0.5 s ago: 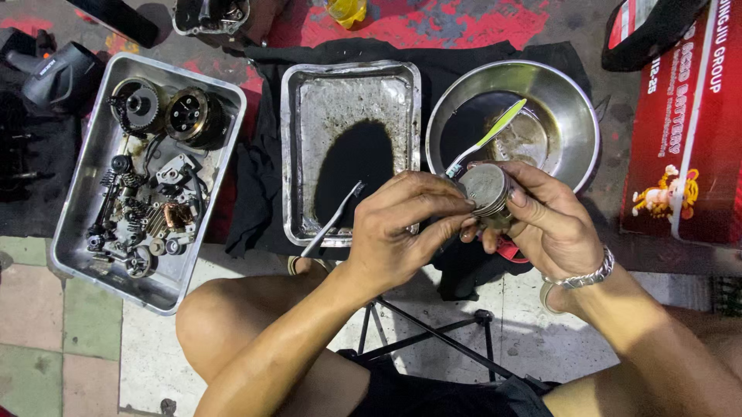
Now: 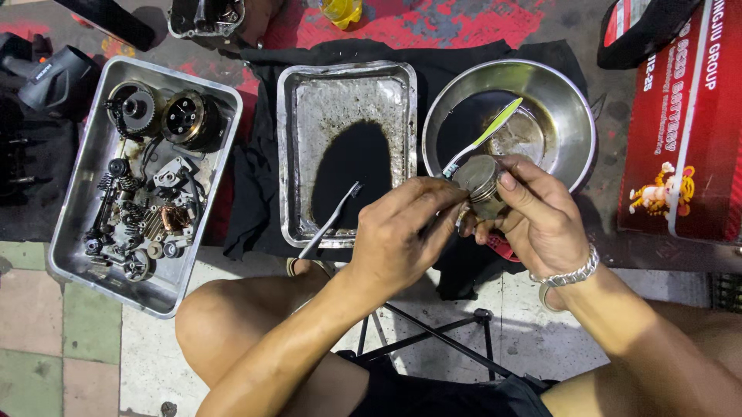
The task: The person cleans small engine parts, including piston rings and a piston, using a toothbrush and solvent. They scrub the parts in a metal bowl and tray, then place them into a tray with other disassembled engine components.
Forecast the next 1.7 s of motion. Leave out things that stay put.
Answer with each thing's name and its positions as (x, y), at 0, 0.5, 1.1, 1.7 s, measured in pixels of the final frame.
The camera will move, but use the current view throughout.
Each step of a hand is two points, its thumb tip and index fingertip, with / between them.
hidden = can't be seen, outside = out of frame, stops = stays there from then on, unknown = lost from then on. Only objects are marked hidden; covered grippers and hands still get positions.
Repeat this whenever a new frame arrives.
left hand: (457, 210)/(461, 191) (459, 195)/(458, 182) (462, 203)/(463, 186) (464, 197)/(450, 167)
right hand: (507, 177)/(481, 170) (509, 172)/(490, 168) (506, 172)/(496, 158) (519, 168)/(484, 160)

